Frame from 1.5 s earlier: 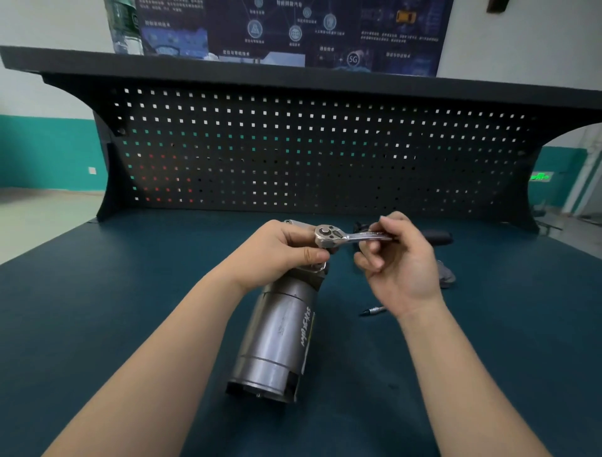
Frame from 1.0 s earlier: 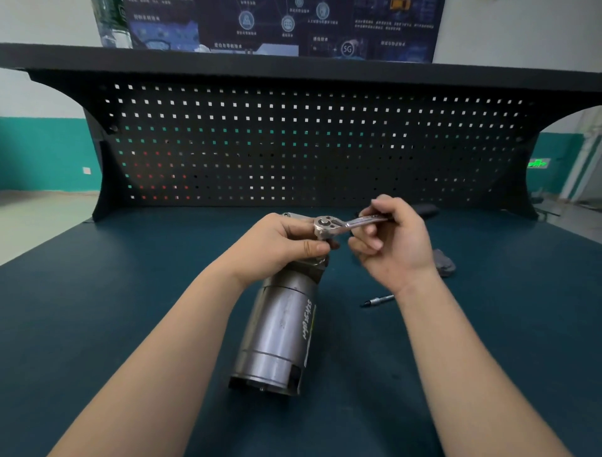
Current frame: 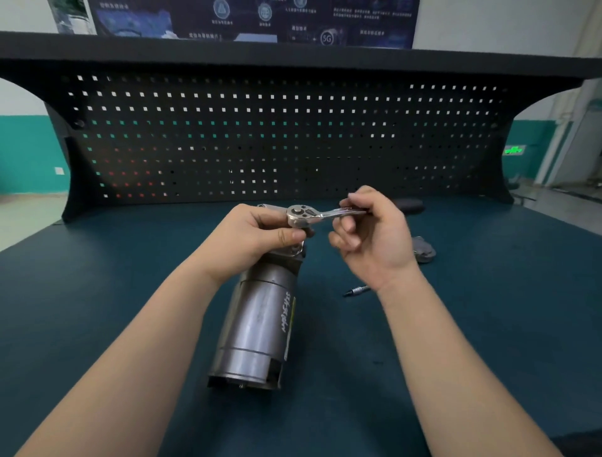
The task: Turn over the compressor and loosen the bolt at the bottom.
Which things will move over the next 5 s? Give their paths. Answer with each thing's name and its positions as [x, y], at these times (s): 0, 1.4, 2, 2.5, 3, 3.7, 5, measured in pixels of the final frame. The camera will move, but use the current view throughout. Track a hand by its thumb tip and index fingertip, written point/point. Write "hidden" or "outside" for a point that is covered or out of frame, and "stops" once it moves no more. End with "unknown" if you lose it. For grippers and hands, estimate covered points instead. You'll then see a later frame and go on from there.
ratchet wrench with black handle: [353, 211] [356, 222] [359, 217] [364, 234] [353, 210] [349, 255] [358, 259]
left hand: [302, 237]/[312, 225] [304, 238]/[314, 230] [303, 233]/[316, 219] [301, 234]/[315, 228] [310, 237]/[319, 232] [308, 232]/[319, 225] [306, 233]/[321, 235]
right hand: [347, 199]/[361, 209] [342, 208]/[360, 225] [351, 204]/[360, 218] [347, 207]/[345, 231] [363, 184]/[350, 203] [327, 229]/[331, 234] [335, 231]/[338, 246]

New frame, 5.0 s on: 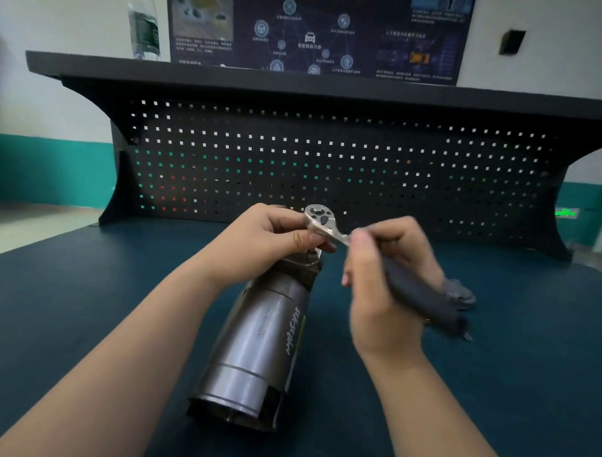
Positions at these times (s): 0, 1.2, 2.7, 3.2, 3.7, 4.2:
ratchet wrench with black handle: [378, 266] [395, 250] [362, 269] [380, 220] [379, 261] [401, 253]
left hand: [321, 238]/[338, 242] [322, 239]/[334, 242] [324, 241]/[327, 246] [323, 241]/[335, 230] [321, 241]/[334, 242] [330, 253]/[336, 243]
right hand: [353, 229]/[355, 248] [404, 227]/[395, 251] [346, 241]/[341, 244] [379, 200]/[385, 221] [353, 222]/[355, 252] [378, 213]/[392, 244]

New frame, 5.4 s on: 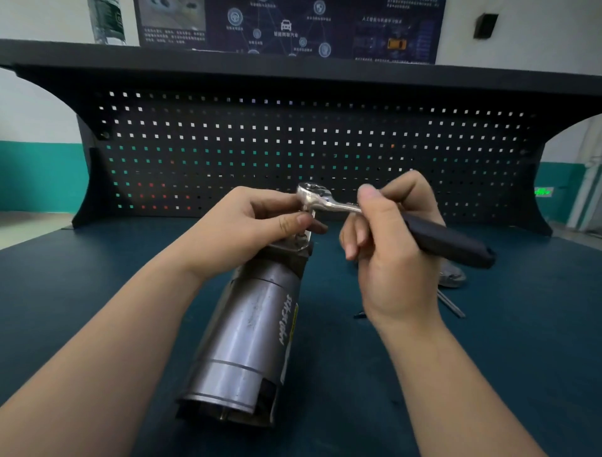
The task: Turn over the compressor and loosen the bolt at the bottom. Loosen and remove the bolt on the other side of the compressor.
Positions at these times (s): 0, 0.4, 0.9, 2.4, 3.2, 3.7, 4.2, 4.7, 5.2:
ratchet wrench with black handle: [393, 221] [333, 269] [325, 277] [398, 237] [424, 273] [415, 246] [390, 229] [402, 203] [407, 212]
metal compressor with cylindrical motor: [252, 311] [252, 311] [252, 310] [255, 310] [255, 308] [287, 299] [283, 293] [316, 299] [315, 299]
left hand: [314, 222]/[329, 215] [313, 233]/[319, 227] [300, 245]/[316, 222] [315, 213]/[321, 197] [325, 244]/[331, 207] [320, 229]/[281, 213] [303, 233]/[292, 207] [322, 193]/[279, 238] [271, 218]/[295, 224]
right hand: [358, 187]/[381, 212] [313, 220]/[326, 234] [295, 231]/[302, 242] [359, 215]/[363, 222] [402, 265]/[405, 269] [415, 206]/[398, 235] [381, 216]/[388, 224] [402, 189]/[400, 193] [401, 198]/[403, 199]

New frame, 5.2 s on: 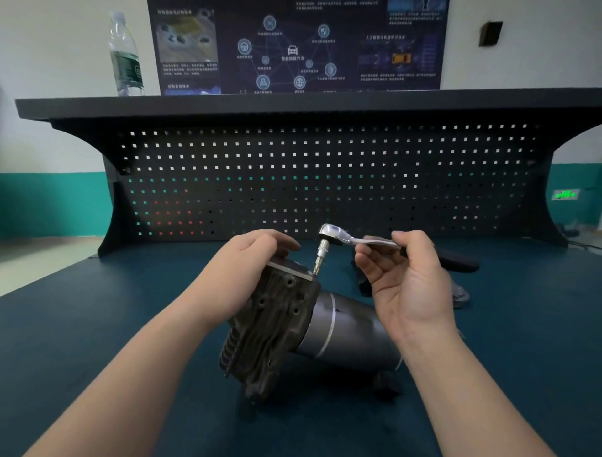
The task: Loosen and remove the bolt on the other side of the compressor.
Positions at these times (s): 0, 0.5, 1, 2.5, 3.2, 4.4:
ratchet wrench with black handle: [390, 245] [388, 245] [372, 244] [370, 245] [385, 250] [384, 251]
left hand: [269, 251]/[292, 255] [272, 238]/[305, 249] [276, 237]/[304, 254] [337, 244]/[331, 243] [329, 248]/[327, 251] [333, 243]/[335, 257]
right hand: [385, 232]/[386, 233] [385, 234]/[383, 233] [373, 234]/[366, 231] [367, 233]/[361, 232] [381, 236]/[382, 238] [381, 242]/[376, 239]

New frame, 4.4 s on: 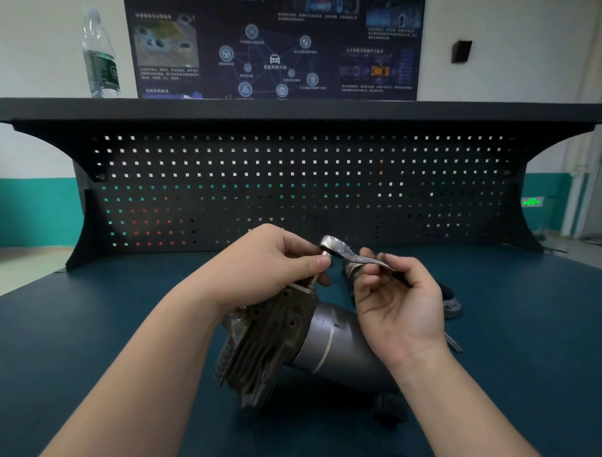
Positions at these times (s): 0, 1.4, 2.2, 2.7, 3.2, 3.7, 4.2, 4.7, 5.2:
ratchet wrench with black handle: [386, 266] [375, 267] [387, 292] [402, 266] [399, 265] [389, 265] [384, 266] [381, 268] [378, 260]
right hand: [383, 256]/[377, 253] [381, 258]/[392, 273] [367, 259]/[368, 282] [385, 246]/[390, 263] [388, 255]/[392, 264] [387, 258]/[381, 262] [383, 260]/[377, 261] [377, 260]/[374, 259] [386, 241]/[378, 248]

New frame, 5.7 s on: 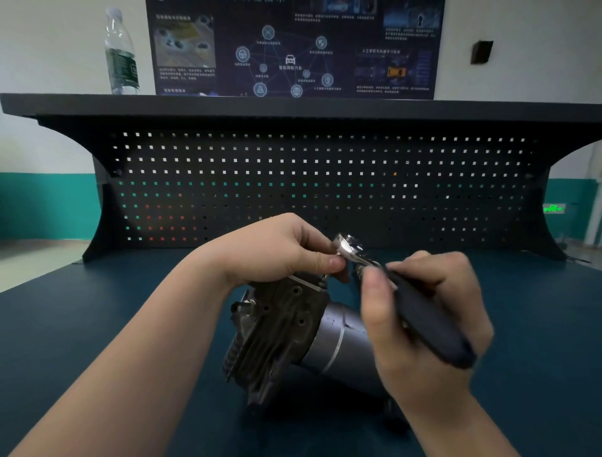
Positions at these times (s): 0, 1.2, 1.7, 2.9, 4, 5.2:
ratchet wrench with black handle: [397, 290] [409, 286] [418, 263] [407, 258] [417, 256] [419, 261]
left hand: [348, 263]/[349, 272] [349, 261]/[349, 270] [356, 261]/[345, 275] [359, 258]/[345, 271] [359, 254]/[350, 272] [361, 262]/[341, 274]
right hand: [379, 262]/[390, 280] [390, 247]/[390, 277] [409, 246]/[403, 264] [426, 236]/[413, 259] [411, 240]/[402, 247] [394, 239]/[394, 259]

